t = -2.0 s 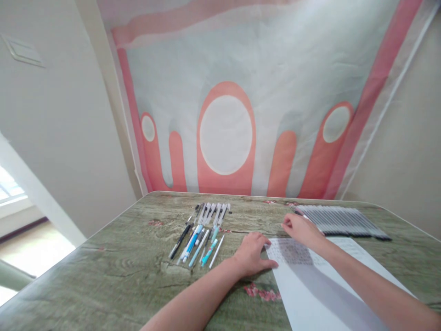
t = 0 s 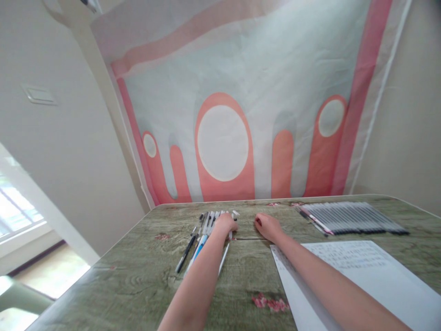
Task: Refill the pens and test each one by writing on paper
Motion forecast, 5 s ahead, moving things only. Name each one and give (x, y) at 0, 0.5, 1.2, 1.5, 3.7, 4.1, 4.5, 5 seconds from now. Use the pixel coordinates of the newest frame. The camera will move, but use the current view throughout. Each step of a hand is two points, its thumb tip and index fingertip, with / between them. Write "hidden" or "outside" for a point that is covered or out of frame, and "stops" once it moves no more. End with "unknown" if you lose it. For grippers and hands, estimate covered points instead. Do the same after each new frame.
clear pen barrel: (230, 223) (248, 215) (219, 216) (221, 217) (246, 217) (247, 222) (253, 223) (257, 226)
thin ink refill: hidden (258, 219) (250, 219) (249, 221) (257, 219) hidden hidden hidden
left hand: (233, 229)/(232, 225) (252, 222)/(252, 225) (221, 216)/(223, 214) (224, 215)/(226, 215) (249, 215)/(252, 216) (252, 220)/(254, 221) (257, 223)/(260, 223) (258, 224)/(262, 226)
right hand: (258, 222)/(257, 224) (255, 214)/(254, 221) (254, 220)/(253, 224) (253, 222)/(253, 226) (260, 224)/(261, 224) (274, 228)/(271, 227) stops

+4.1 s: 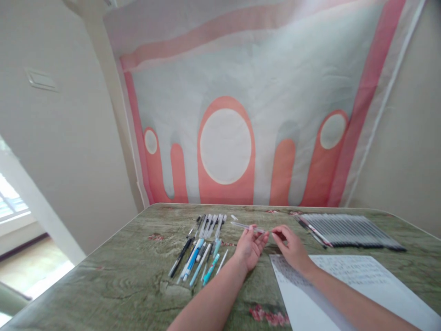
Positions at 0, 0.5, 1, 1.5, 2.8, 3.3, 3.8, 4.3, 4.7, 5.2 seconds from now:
clear pen barrel: (248, 228) (255, 229) (259, 232) (257, 230) stops
left hand: (252, 226)/(255, 228) (258, 229)/(260, 230) (259, 230)/(263, 233) (259, 230)/(262, 230) (261, 230)/(263, 231) stops
right hand: (276, 236)/(272, 235) (274, 239)/(271, 239) (276, 238)/(272, 236) (278, 238)/(272, 233) (277, 238)/(275, 231) (278, 237)/(274, 234) (279, 236)/(278, 245) (277, 238)/(277, 246) (277, 237)/(276, 244) (279, 236)/(277, 239)

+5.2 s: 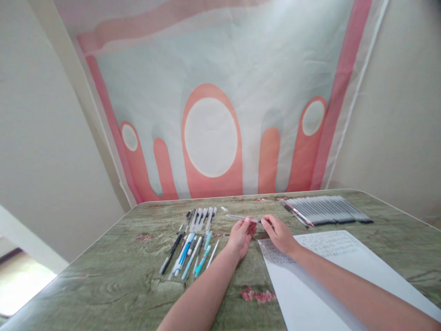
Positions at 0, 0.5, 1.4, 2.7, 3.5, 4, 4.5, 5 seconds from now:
clear pen barrel: (244, 219) (244, 219) (245, 216) (248, 210) (271, 221) (307, 219) (355, 247) (354, 250)
left hand: (249, 219)/(251, 219) (249, 219)/(252, 220) (252, 220)/(255, 219) (258, 215)/(259, 214) (274, 226)/(278, 235) (297, 290)/(293, 244) stops
right hand: (264, 222)/(263, 226) (264, 222)/(263, 230) (266, 221)/(266, 230) (270, 213)/(267, 224) (272, 221)/(263, 216) (306, 228)/(305, 232) (334, 249)/(339, 255) (335, 253)/(339, 257)

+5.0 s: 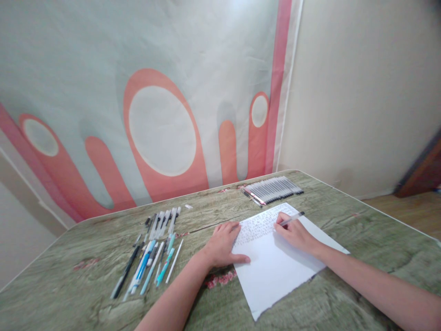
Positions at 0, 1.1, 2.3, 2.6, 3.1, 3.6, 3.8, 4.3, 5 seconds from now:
clear pen barrel: (289, 220) (291, 219) (293, 217) (280, 215) (232, 206) stops
left hand: (250, 265)/(245, 228) (250, 265)/(244, 228) (250, 266)/(245, 229) (250, 270)/(244, 231) (247, 265)/(243, 233) (185, 214)/(186, 213) (185, 212)/(185, 213) (187, 212)/(187, 213) (215, 219)/(216, 220)
right hand: (278, 226)/(280, 229) (278, 225)/(281, 229) (279, 222)/(282, 226) (266, 221)/(267, 221) (223, 204)/(225, 206) (226, 205)/(227, 207) stops

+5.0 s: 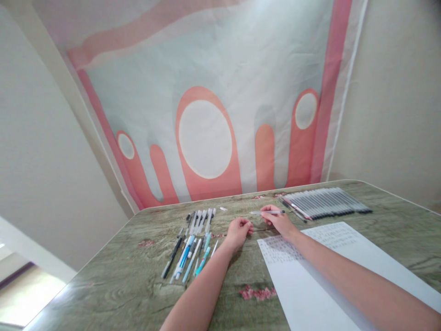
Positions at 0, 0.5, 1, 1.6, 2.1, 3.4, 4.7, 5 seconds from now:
translucent pen cap: (223, 209) (223, 209) (223, 209) (223, 209) (223, 209) (223, 209) (245, 222) (248, 224)
left hand: (251, 224)/(251, 225) (252, 224)/(248, 223) (253, 225)/(247, 222) (252, 224)/(247, 221) (252, 224)/(247, 222) (239, 220)/(240, 215) (252, 228)/(251, 224) (253, 229)/(253, 224)

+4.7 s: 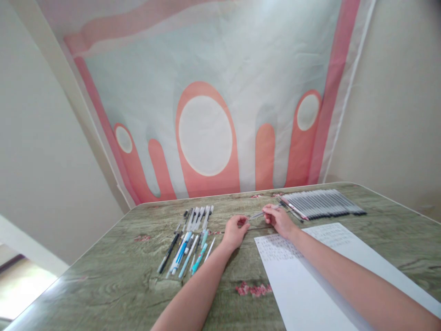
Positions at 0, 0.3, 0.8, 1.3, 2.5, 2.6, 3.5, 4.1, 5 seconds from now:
clear pen barrel: (264, 212) (263, 213) (263, 213) (260, 217) (260, 217) (259, 215) (282, 205) stops
right hand: (264, 210)/(266, 212) (263, 211)/(264, 215) (263, 209)/(266, 215) (258, 215)/(260, 220) (267, 205)/(262, 214) (266, 204)/(261, 213) (291, 212)/(287, 210) (282, 207)/(277, 200) (287, 207)/(285, 199)

